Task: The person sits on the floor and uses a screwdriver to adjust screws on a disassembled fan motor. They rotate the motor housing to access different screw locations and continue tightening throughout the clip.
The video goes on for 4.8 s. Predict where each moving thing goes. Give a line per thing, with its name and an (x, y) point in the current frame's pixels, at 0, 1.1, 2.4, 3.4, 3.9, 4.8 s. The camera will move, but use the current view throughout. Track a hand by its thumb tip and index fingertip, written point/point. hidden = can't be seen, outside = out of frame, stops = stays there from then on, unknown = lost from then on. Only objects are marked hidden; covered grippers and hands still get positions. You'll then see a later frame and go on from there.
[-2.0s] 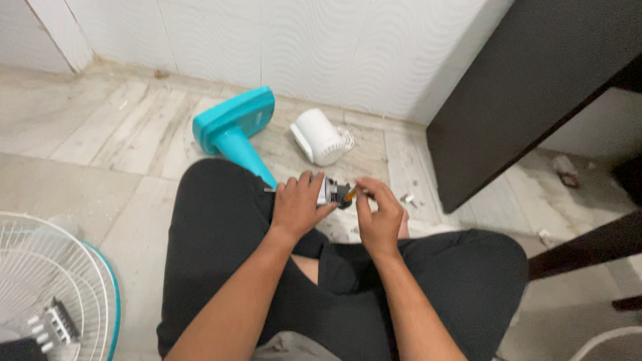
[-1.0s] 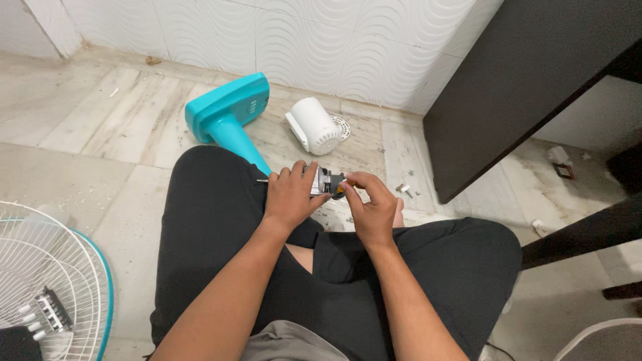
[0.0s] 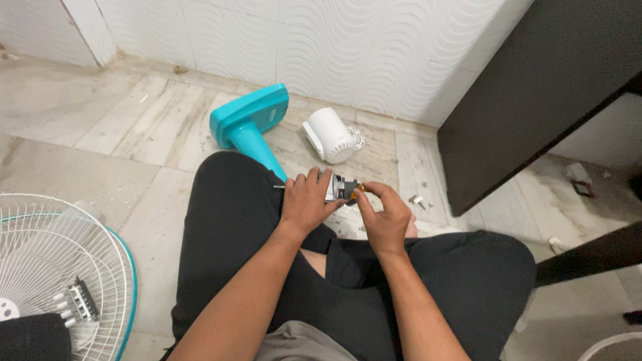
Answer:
yellow screwdriver: (355, 193) (360, 192) (362, 192) (365, 187) (360, 192) (368, 191)
right hand: (357, 192)/(366, 182) (368, 189)/(372, 180) (374, 188)/(375, 177) (365, 190)/(371, 173) (369, 188)/(371, 177) (378, 189)/(385, 174)

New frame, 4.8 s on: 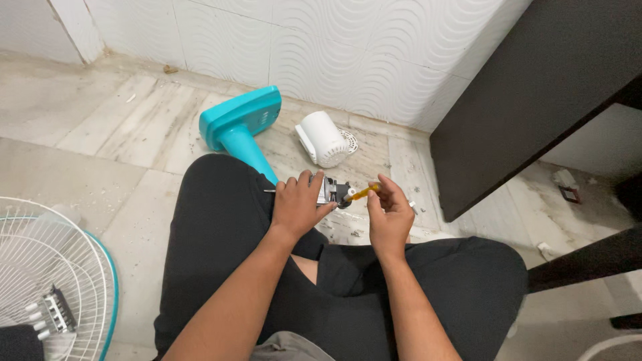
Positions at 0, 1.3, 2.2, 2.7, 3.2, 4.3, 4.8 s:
yellow screwdriver: (361, 194) (371, 192) (350, 240) (347, 242) (341, 236) (378, 203) (379, 201)
left hand: (332, 208)/(320, 172) (330, 197)/(312, 170) (323, 185)/(304, 167) (323, 188)/(309, 168) (326, 189)/(312, 168) (325, 196)/(316, 171) (334, 207)/(321, 178)
right hand: (371, 192)/(379, 177) (385, 190)/(392, 181) (335, 213)/(333, 195) (339, 203)/(333, 190) (341, 196)/(336, 196) (389, 187)/(394, 190) (390, 196)/(399, 192)

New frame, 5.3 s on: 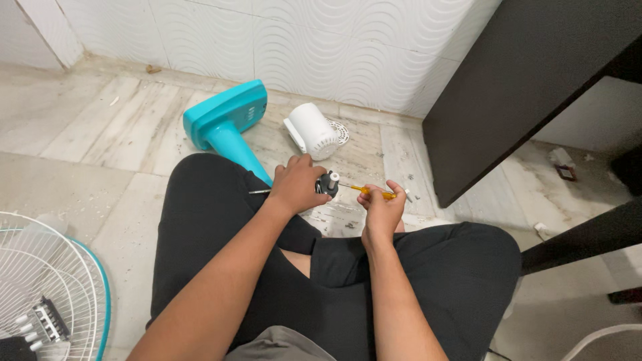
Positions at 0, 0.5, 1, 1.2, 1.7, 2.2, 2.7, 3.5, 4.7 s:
left hand: (327, 201)/(324, 176) (327, 200)/(323, 173) (327, 204)/(322, 177) (327, 205)/(322, 179) (325, 209)/(321, 179) (323, 211)/(320, 183) (322, 214)/(320, 183) (324, 214)/(328, 187) (319, 202)/(321, 177)
right hand: (373, 189)/(387, 181) (373, 185)/(387, 179) (376, 183)/(388, 173) (377, 182)/(388, 169) (372, 177)/(384, 164) (371, 177)/(383, 165) (373, 188)/(380, 181) (367, 186)/(373, 177) (348, 187)/(358, 172)

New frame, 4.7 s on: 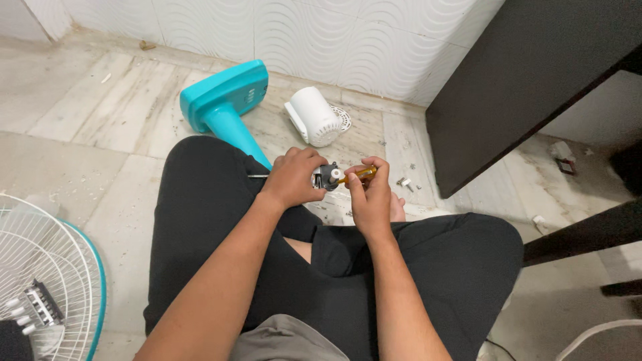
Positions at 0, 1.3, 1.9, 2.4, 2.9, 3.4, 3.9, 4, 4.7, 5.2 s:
yellow screwdriver: (358, 174) (352, 174) (333, 176) (336, 171) stops
right hand: (352, 176)/(363, 161) (346, 175)/(355, 162) (329, 173)/(331, 145) (332, 174)/(330, 159) (335, 171)/(338, 158) (332, 171)/(337, 157) (327, 174)/(328, 149) (334, 172)/(334, 149) (341, 169)/(338, 154) (340, 171)/(339, 155)

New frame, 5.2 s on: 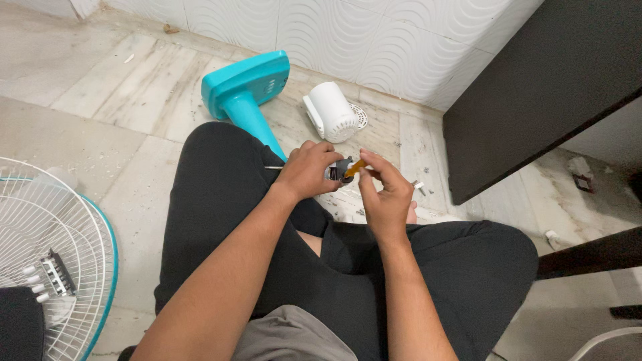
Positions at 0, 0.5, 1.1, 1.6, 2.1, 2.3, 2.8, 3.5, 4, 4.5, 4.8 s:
right hand: (362, 170)/(362, 154) (359, 169)/(361, 161) (355, 170)/(362, 160) (361, 167)/(363, 153) (365, 171)/(363, 153) (362, 167)/(364, 154) (362, 171)/(361, 154) (361, 168)/(365, 152) (349, 175)/(357, 156) (358, 168)/(361, 157) (353, 170)/(360, 154)

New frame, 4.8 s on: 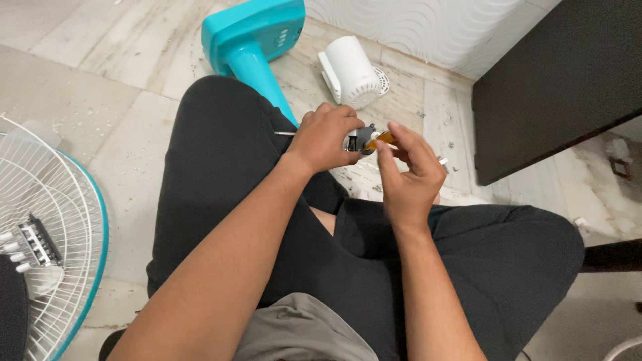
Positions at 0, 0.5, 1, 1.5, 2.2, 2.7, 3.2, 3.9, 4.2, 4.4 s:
right hand: (380, 143)/(390, 125) (375, 144)/(387, 130) (388, 145)/(396, 125) (382, 146)/(388, 138) (386, 151)/(392, 134) (387, 145)/(395, 135) (382, 149)/(386, 136) (388, 145)/(396, 137) (383, 147)/(388, 136) (380, 147)/(389, 137)

